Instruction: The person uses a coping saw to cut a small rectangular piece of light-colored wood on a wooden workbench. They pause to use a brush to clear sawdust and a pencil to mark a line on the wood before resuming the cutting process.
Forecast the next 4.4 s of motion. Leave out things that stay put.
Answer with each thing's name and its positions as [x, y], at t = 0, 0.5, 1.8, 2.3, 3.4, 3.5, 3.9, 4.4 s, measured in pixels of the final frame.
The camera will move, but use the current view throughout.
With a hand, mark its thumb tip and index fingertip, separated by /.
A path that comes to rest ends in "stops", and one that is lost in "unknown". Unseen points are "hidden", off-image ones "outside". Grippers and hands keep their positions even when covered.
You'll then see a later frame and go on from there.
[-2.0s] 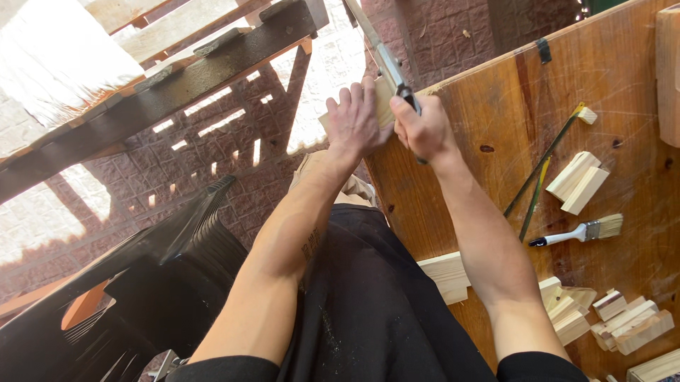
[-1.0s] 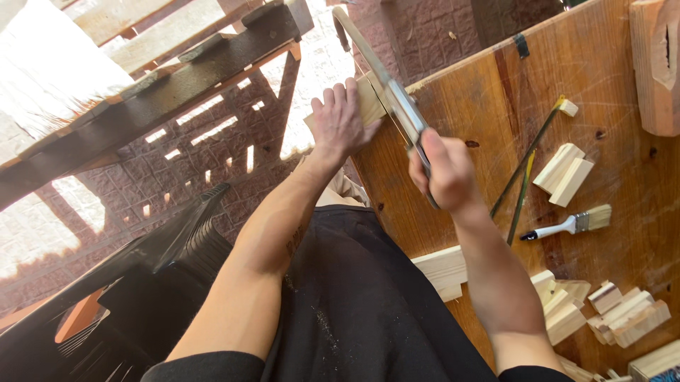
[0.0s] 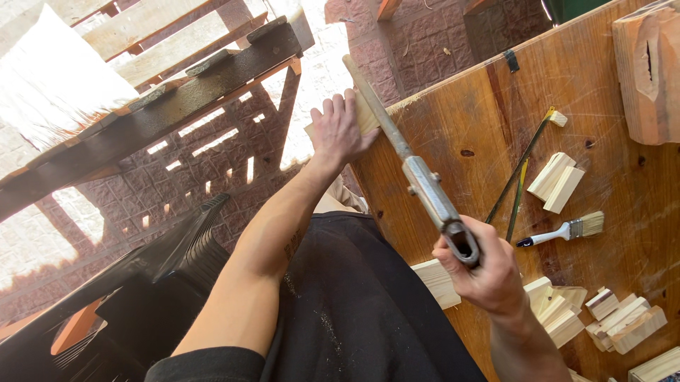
metal-framed hand saw: [409, 161] [362, 73] [366, 68] [407, 150] [371, 79] [365, 71] [374, 81] [415, 149]
right hand: [435, 252]/[449, 221] [374, 133]/[384, 96] [381, 130]/[396, 97] [433, 232]/[453, 196] [384, 140]/[398, 111] [376, 130]/[388, 98] [383, 148]/[398, 116] [426, 220]/[435, 236]

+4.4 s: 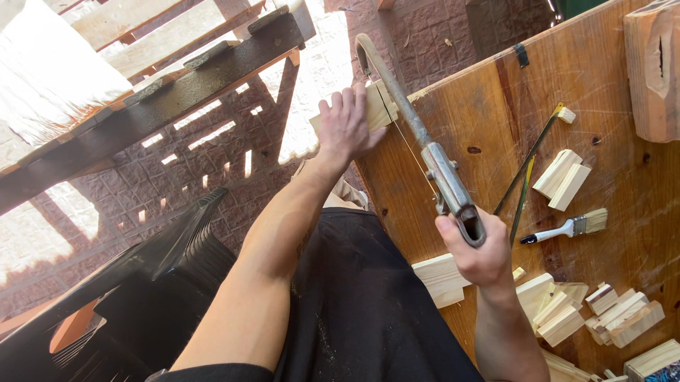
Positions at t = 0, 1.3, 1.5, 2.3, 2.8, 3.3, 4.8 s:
metal-framed hand saw: [427, 146] [390, 70] [386, 80] [385, 70] [417, 141] [415, 149] [386, 73]
right hand: [437, 219]/[447, 235] [396, 121]/[410, 148] [387, 140]/[396, 157] [389, 127]/[400, 148] [429, 221]/[450, 240] [462, 227]/[444, 257] [420, 118]/[403, 148]

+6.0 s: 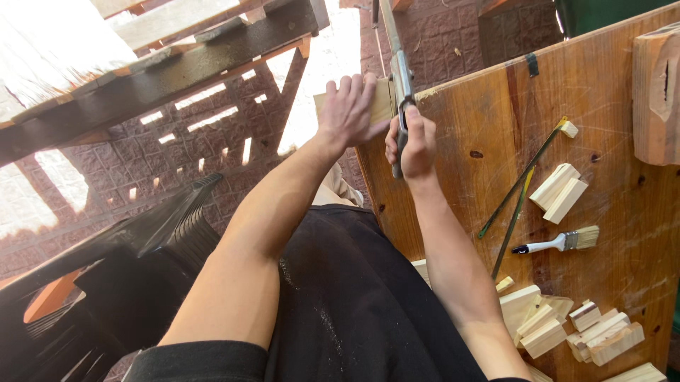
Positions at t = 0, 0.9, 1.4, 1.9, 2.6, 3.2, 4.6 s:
metal-framed hand saw: [398, 57] [396, 55] [421, 137] [401, 61] [403, 64] [421, 142] [415, 137]
right hand: [412, 107]/[390, 137] [413, 102]/[392, 134] [451, 213]/[423, 242] [413, 94]/[396, 136] [415, 120]/[391, 141] [448, 220]/[418, 241] [434, 208]/[408, 227]

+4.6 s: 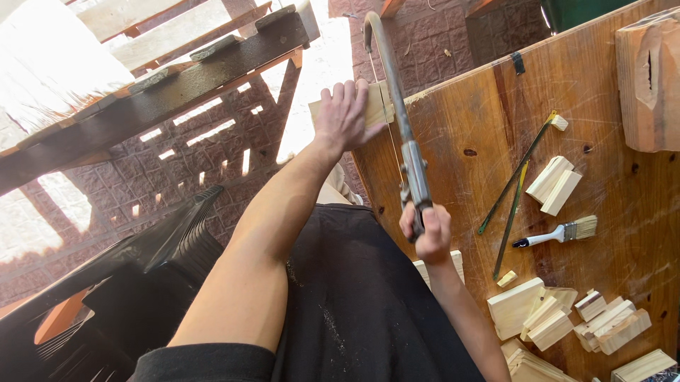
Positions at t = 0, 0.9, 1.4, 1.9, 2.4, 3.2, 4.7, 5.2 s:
metal-framed hand saw: [408, 140] [392, 66] [400, 77] [417, 147] [417, 166] [406, 167] [392, 90] [402, 152]
left hand: [380, 125]/[359, 83] [380, 125]/[360, 83] [383, 128]/[367, 84] [382, 125]/[360, 84] [388, 124]/[363, 86] [361, 89]/[350, 98] [368, 82]/[353, 100] [367, 83]/[354, 106]
right hand: [431, 208]/[407, 228] [413, 115]/[392, 145] [418, 136]/[394, 157] [446, 218]/[418, 238] [436, 250]/[416, 260] [425, 252]/[406, 261] [408, 152]/[388, 172] [416, 232]/[401, 242]

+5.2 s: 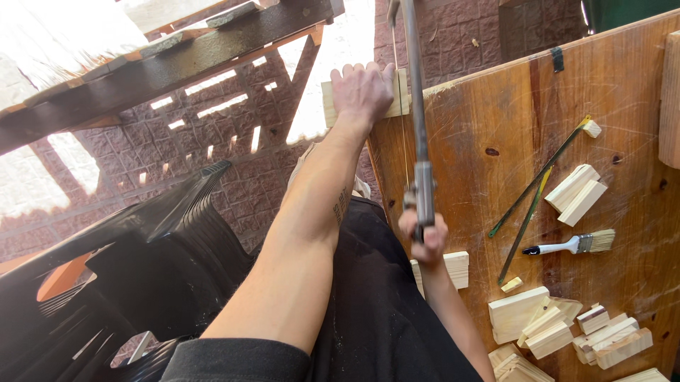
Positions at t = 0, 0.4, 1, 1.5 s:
metal-framed hand saw: [421, 143] [416, 138] [416, 93] [421, 136]
right hand: [427, 230]/[410, 237] [424, 219]/[409, 227] [416, 169]/[396, 184] [431, 221]/[406, 231]

